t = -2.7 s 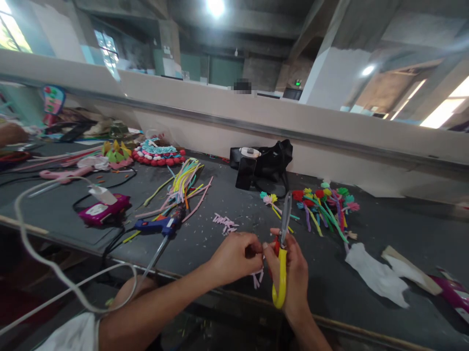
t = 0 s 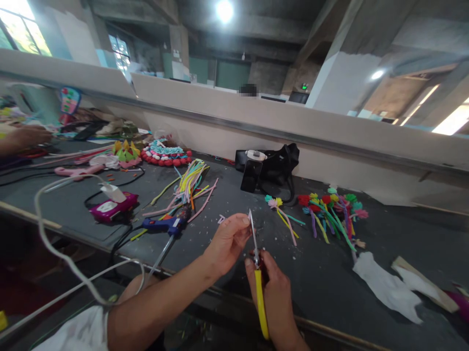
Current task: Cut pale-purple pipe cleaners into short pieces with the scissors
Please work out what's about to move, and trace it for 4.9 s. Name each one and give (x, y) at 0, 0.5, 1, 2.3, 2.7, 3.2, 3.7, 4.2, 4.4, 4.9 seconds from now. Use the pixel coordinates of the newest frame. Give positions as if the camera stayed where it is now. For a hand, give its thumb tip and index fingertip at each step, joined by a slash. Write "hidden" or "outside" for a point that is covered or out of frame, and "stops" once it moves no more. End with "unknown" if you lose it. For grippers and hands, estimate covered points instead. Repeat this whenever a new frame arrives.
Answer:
scissors with yellow and red handles: (257, 266) (259, 266) (259, 266) hidden (299, 254) (286, 247) (287, 244) (284, 247) (272, 257) (262, 262)
short pale-purple pipe cleaner piece: hidden hidden hidden hidden (264, 249) (268, 248) (265, 244) (262, 235) (248, 214) (248, 215)
left hand: (250, 221)/(248, 225) (251, 221)/(248, 222) (250, 220)/(247, 225) (260, 253)/(266, 253) (263, 255)/(263, 256) (272, 248)/(267, 248) (269, 247)/(266, 244) (262, 240)/(261, 239) (250, 220)/(249, 220) (251, 219)/(249, 220)

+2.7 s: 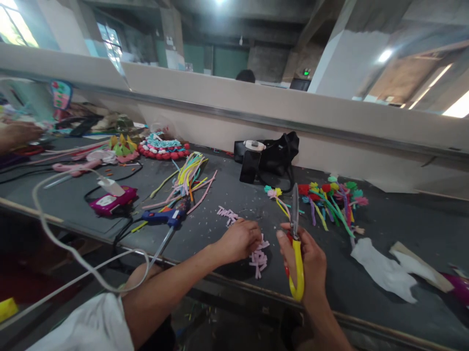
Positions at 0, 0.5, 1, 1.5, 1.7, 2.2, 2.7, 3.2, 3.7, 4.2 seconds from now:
scissors with yellow and red handles: (295, 241) (283, 235) (284, 232) (281, 235) (270, 244) (259, 250) (260, 251) (265, 248) (286, 240) (286, 237)
short pale-purple pipe cleaner piece: (262, 238) (265, 236) (263, 232) (259, 224) (245, 204) (245, 205) (245, 204) (247, 206) (256, 241) (263, 243)
left hand: (261, 243)/(261, 245) (269, 236)/(265, 236) (266, 236)/(263, 232) (259, 229)/(259, 228) (247, 210)/(246, 210) (247, 209)/(245, 210) (248, 209)/(246, 209) (249, 211)/(248, 213) (263, 240)/(264, 244) (260, 238)/(264, 240)
right hand: (282, 234)/(283, 227) (269, 233)/(276, 221) (269, 231)/(275, 219) (269, 231)/(273, 221) (263, 238)/(267, 228) (257, 245)/(256, 236) (256, 246)/(256, 239) (258, 243)/(258, 242) (271, 233)/(276, 223) (271, 232)/(276, 220)

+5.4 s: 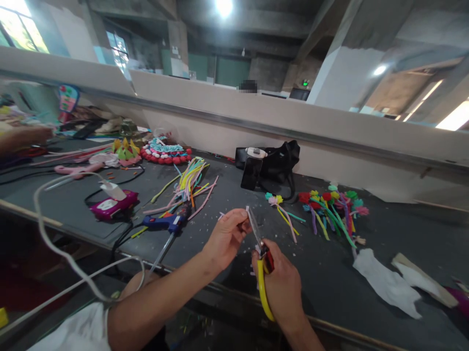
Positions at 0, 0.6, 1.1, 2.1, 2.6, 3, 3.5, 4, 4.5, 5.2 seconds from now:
scissors with yellow and red handles: (261, 257) (259, 258) (257, 258) (283, 249) (292, 245) (291, 246) (263, 257) (262, 258) (261, 257) (290, 246)
short pale-purple pipe cleaner piece: (247, 211) (246, 210) (246, 210) (260, 227) (267, 252) (265, 252) (247, 210) (248, 211) (248, 211) (257, 250)
left hand: (248, 214)/(246, 218) (247, 214)/(245, 218) (247, 214)/(245, 218) (259, 230)/(259, 233) (267, 247)/(269, 249) (264, 248)/(266, 251) (249, 216)/(247, 217) (249, 216)/(247, 218) (249, 216)/(247, 218) (261, 248)/(266, 254)
right hand: (257, 253)/(259, 243) (261, 255)/(257, 245) (257, 256)/(256, 245) (267, 243)/(271, 233) (274, 239)/(280, 227) (273, 240)/(278, 227) (262, 253)/(264, 239) (262, 255)/(260, 243) (262, 256)/(259, 245) (272, 240)/(278, 230)

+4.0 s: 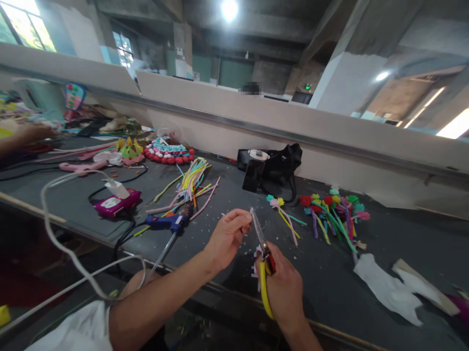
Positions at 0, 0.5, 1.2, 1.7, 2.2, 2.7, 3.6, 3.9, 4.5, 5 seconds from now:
scissors with yellow and red handles: (264, 259) (263, 259) (292, 248) (294, 249) (263, 259) (261, 259) (264, 258) (262, 259) (282, 249) (305, 238)
short pale-purple pipe cleaner piece: (251, 213) (251, 212) (259, 251) (266, 254) (251, 213) (249, 212) (248, 212) (250, 214) (251, 224) (243, 227)
left hand: (252, 218)/(250, 220) (252, 217)/(250, 220) (263, 250)/(268, 255) (271, 250)/(269, 252) (251, 217)/(249, 220) (251, 217)/(248, 220) (250, 217)/(247, 220) (251, 219)/(249, 222) (249, 226)/(249, 230) (239, 228)/(241, 229)
right hand: (263, 256)/(261, 244) (263, 257)/(261, 247) (274, 242)/(280, 232) (274, 242)/(280, 231) (259, 255)/(260, 243) (260, 256)/(259, 246) (261, 255)/(260, 249) (261, 257)/(259, 248) (270, 245)/(270, 242) (293, 231)/(288, 226)

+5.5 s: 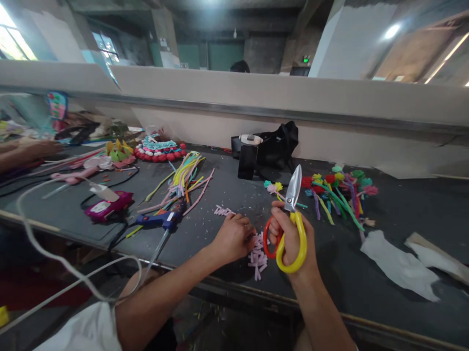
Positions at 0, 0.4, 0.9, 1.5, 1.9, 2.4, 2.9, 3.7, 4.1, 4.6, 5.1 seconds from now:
scissors with yellow and red handles: (289, 214) (286, 215) (278, 218) (262, 235) (262, 250) (262, 253) (260, 250) (266, 243) (282, 235) (277, 226) (277, 226)
short pale-purple pipe cleaner piece: hidden (257, 225) (258, 225) (241, 204) (242, 204) (242, 205) (238, 201) (239, 207) (252, 227) (253, 232) (251, 223)
left hand: (254, 240)/(256, 239) (251, 230)/(254, 233) (258, 226)/(258, 229) (243, 208)/(242, 210) (245, 210)/(245, 212) (244, 212)/(243, 214) (241, 208)/(240, 210) (240, 212)/(240, 214) (251, 231)/(249, 236) (251, 231)/(252, 236) (251, 227)/(250, 228)
right hand: (276, 208)/(274, 205) (272, 209)/(272, 206) (260, 216)/(267, 205) (251, 233)/(254, 228) (256, 245)/(257, 236) (255, 248)/(254, 247) (252, 243)/(255, 237) (256, 239)/(258, 238) (263, 232)/(272, 222) (256, 221)/(267, 211) (259, 221)/(264, 211)

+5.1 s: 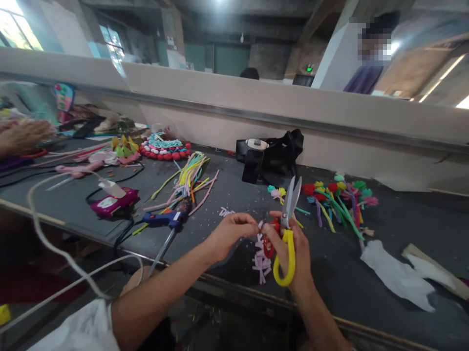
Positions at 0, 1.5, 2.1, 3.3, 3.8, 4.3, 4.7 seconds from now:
scissors with yellow and red handles: (286, 230) (263, 257) (263, 257) (264, 259) (265, 258) (280, 248) (290, 241)
short pale-purple pipe cleaner piece: (260, 226) (251, 210) (250, 209) (250, 209) (250, 209) (254, 215) (267, 246)
left hand: (260, 230)/(259, 231) (252, 216)/(250, 216) (252, 215)/(250, 216) (252, 215)/(249, 217) (252, 215)/(250, 217) (255, 221)/(254, 224) (263, 241)/(265, 246)
right hand: (268, 224)/(272, 216) (260, 250)/(259, 245) (259, 252)/(258, 243) (260, 254)/(257, 250) (261, 253)/(261, 246) (268, 243)/(269, 237) (272, 238)/(277, 224)

